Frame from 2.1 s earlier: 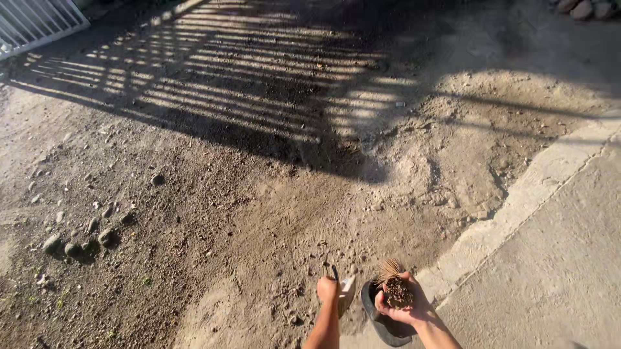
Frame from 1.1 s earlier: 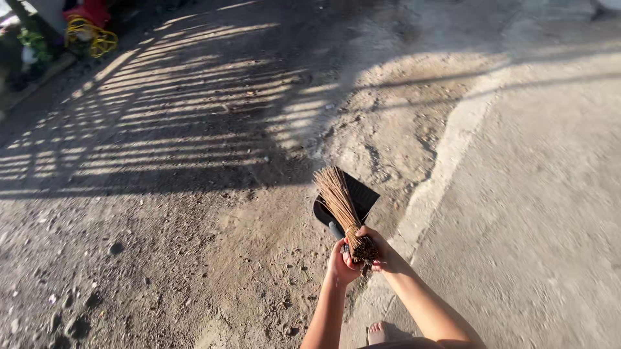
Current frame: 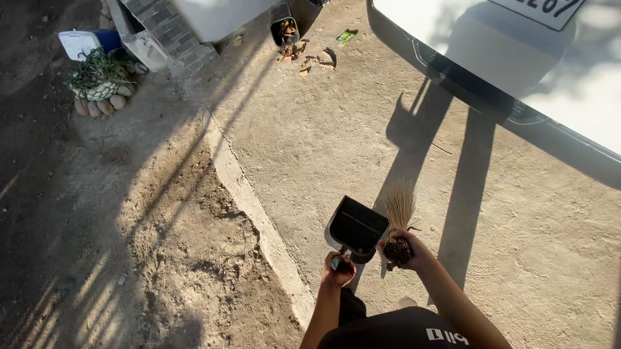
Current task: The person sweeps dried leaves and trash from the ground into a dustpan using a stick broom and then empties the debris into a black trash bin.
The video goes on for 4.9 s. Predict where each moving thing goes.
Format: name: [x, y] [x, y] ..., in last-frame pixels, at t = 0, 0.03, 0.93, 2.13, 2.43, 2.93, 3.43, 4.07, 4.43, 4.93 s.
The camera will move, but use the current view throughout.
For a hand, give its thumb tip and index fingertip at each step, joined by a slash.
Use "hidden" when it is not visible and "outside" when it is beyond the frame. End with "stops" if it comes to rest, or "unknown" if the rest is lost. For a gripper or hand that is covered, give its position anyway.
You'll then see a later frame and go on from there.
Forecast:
stick broom: [399, 223] [395, 217] [310, 81] [285, 8] [280, 2] [269, 4] [275, 16] [242, 37] [265, 43] [252, 49]
black long-handled dustpan: [356, 229] [349, 224] [262, 85] [240, 1] outside outside [242, 10] [239, 18] [241, 24] [239, 34]
pile of dried leaves: [296, 53] [296, 53] [296, 53] [296, 53] [296, 53] [296, 53] [296, 53] [263, 58] [270, 66] [276, 69]
left hand: [338, 245]/[343, 248] [331, 238]/[336, 242] [239, 89]/[241, 92] outside outside outside [237, 6]/[236, 4] [231, 10]/[230, 7] [230, 14]/[229, 12] [241, 13]/[240, 11]
right hand: [393, 232]/[387, 235] [390, 227]/[385, 229] [306, 84]/[303, 92] [273, 10]/[275, 19] [267, 4]/[269, 13] [257, 5]/[258, 13] [258, 18]/[264, 28] [221, 43]/[234, 49] [248, 48]/[258, 55] [238, 61]/[248, 63]

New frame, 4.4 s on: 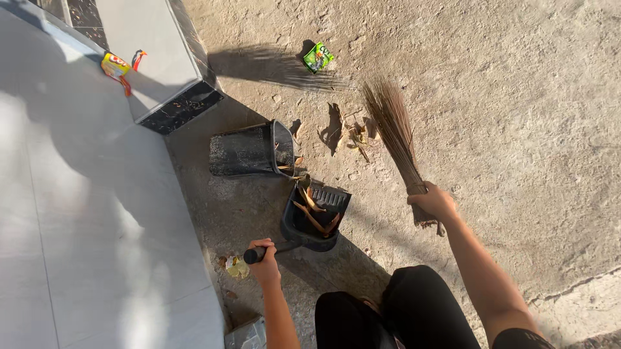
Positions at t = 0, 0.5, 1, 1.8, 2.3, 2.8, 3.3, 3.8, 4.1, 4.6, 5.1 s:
stick broom: [403, 155] [373, 207] [392, 196] [350, 156] [379, 203] [370, 206] [381, 189] [402, 216] [376, 185] [408, 208] [355, 197]
black long-handled dustpan: [315, 217] [324, 234] [326, 237] [328, 238] [332, 238] [331, 239] [331, 238] [331, 240] [331, 237] stops
left hand: [272, 246]/[269, 245] [272, 217]/[270, 216] [275, 201]/[273, 202] [274, 211]/[272, 214] [272, 212]/[272, 216] [271, 218]/[269, 220] [273, 215]/[271, 216] [273, 216]/[272, 218] [272, 220]/[269, 223] [274, 223]/[270, 225] [271, 225]/[268, 227]
right hand: [409, 202]/[422, 184] [409, 244]/[407, 222] [402, 231]/[405, 222] [364, 186]/[371, 174] [417, 226]/[407, 200] [403, 236]/[402, 219] [414, 223]/[410, 201] [444, 240]/[430, 210] [405, 216]/[403, 198] [453, 235]/[439, 206] [388, 225]/[386, 211]

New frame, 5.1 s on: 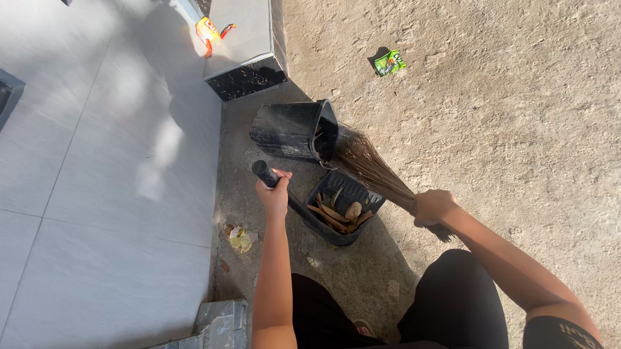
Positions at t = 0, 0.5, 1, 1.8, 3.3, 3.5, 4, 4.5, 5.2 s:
stick broom: [388, 182] [395, 212] [346, 246] outside outside outside outside outside outside
black long-handled dustpan: [343, 209] [340, 193] [262, 203] [225, 6] outside outside outside outside outside
green snack wrapper: [389, 63] [389, 63] [389, 63] [389, 63] [389, 63] [389, 63] [369, 87] [375, 63] [367, 68]
pile of dried leaves: [340, 214] [326, 200] hidden hidden outside outside outside outside outside
left hand: [285, 176]/[281, 174] [302, 187]/[296, 185] [194, 282]/[172, 288] [177, 84]/[149, 83] outside outside outside outside outside
right hand: [419, 224]/[421, 209] [449, 258]/[443, 237] outside/[453, 312] outside outside outside outside outside outside

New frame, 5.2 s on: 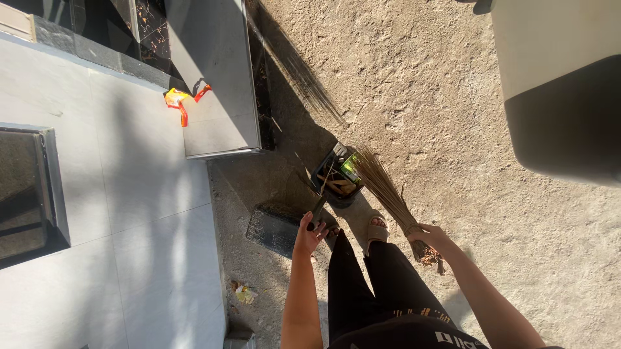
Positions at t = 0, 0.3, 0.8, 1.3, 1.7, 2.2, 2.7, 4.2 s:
stick broom: [396, 204] [400, 190] [352, 233] [309, 233] [356, 237] [359, 195] [237, 127] [180, 141]
black long-handled dustpan: [340, 176] [339, 165] [289, 139] [301, 128] [311, 150] [244, 153] [200, 163] [204, 163]
green snack wrapper: [351, 165] [353, 159] [306, 119] [312, 104] [322, 129] [259, 129] [211, 143] hidden
yellow and red snack wrapper: [176, 98] [176, 98] [176, 98] [176, 98] [176, 98] [176, 98] [176, 98] [191, 158]
pile of dried leaves: [337, 184] [329, 177] [276, 155] [284, 147] [293, 171] [216, 181] [163, 172] [160, 163]
left hand: [315, 208]/[308, 204] [297, 202]/[298, 196] [250, 220]/[247, 216] [256, 218]/[253, 215] [259, 226]/[258, 224] [189, 243]/[190, 242] [135, 197]/[149, 194] [111, 185]/[138, 185]
right hand: [402, 237]/[406, 225] [398, 236]/[409, 225] [355, 257]/[355, 258] [320, 253]/[319, 255] [349, 246]/[349, 250] [349, 218]/[353, 217] [244, 155]/[253, 148] [210, 168]/[213, 148]

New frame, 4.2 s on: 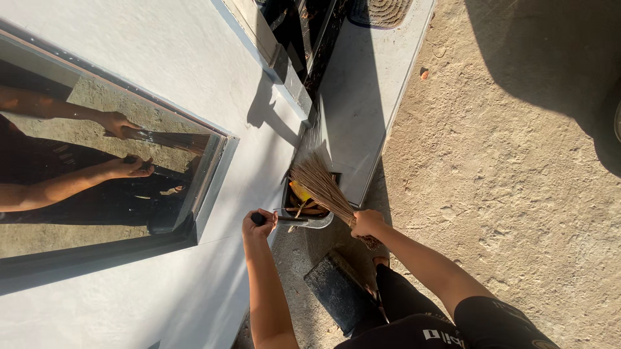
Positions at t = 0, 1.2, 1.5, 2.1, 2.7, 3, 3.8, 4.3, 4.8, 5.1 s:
stick broom: [333, 197] [444, 333] outside outside outside outside outside outside outside [378, 345]
black long-handled dustpan: [310, 201] [410, 248] [425, 278] [417, 288] [411, 287] stops
black trash bin: [340, 289] [340, 289] [340, 289] [340, 289] [340, 289] [340, 289] [339, 291] [319, 303] [295, 262] [287, 253]
green snack wrapper: hidden [431, 240] [446, 272] [438, 289] [433, 291] stops
yellow and red snack wrapper: [300, 190] [398, 255] [419, 283] [407, 300] [396, 290] stops
pile of dried leaves: [309, 208] [406, 288] hidden hidden hidden hidden [391, 294] stops
left hand: [257, 207]/[273, 213] [388, 320]/[388, 324] outside outside outside outside/[347, 346] [341, 321]/[335, 318] [306, 314]/[305, 325] [293, 285]/[288, 290] [292, 280]/[289, 278]
right hand: [356, 239]/[356, 215] outside outside outside outside outside outside outside outside outside

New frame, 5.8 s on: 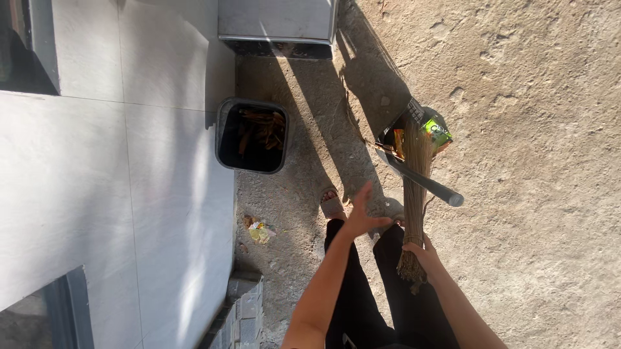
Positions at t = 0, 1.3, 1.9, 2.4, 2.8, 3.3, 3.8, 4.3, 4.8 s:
stick broom: [415, 199] [402, 288] [264, 335] [341, 320] [378, 300] [332, 346] [302, 292] [302, 336] [312, 306]
black long-handled dustpan: [411, 138] [347, 223] [315, 286] [307, 276] [301, 272] [288, 272] [290, 275] [291, 282] [295, 282]
green snack wrapper: [437, 133] [374, 194] [327, 253] [317, 255] [313, 250] [303, 259] [294, 268] [288, 278] [300, 280]
yellow and red snack wrapper: [399, 142] [339, 225] [303, 294] [298, 286] [294, 279] [282, 279] [275, 279] [268, 288] [280, 296]
crumpled pale yellow wrapper: [260, 232] [260, 232] [260, 232] [260, 232] [260, 232] [263, 257] [266, 288] [251, 306] [232, 329]
pile of dried leaves: [392, 150] [348, 238] [318, 297] [309, 292] [307, 285] [293, 285] [292, 291] [285, 295] [294, 300]
left hand: [391, 220]/[372, 180] [350, 329]/[340, 329] outside outside outside outside outside outside outside
right hand: [403, 245]/[412, 230] [446, 342]/[431, 303] [270, 339]/[273, 341] [359, 334]/[352, 336] outside/[405, 319] outside/[344, 346] [328, 336]/[328, 292] outside/[326, 336] [337, 348]/[337, 307]

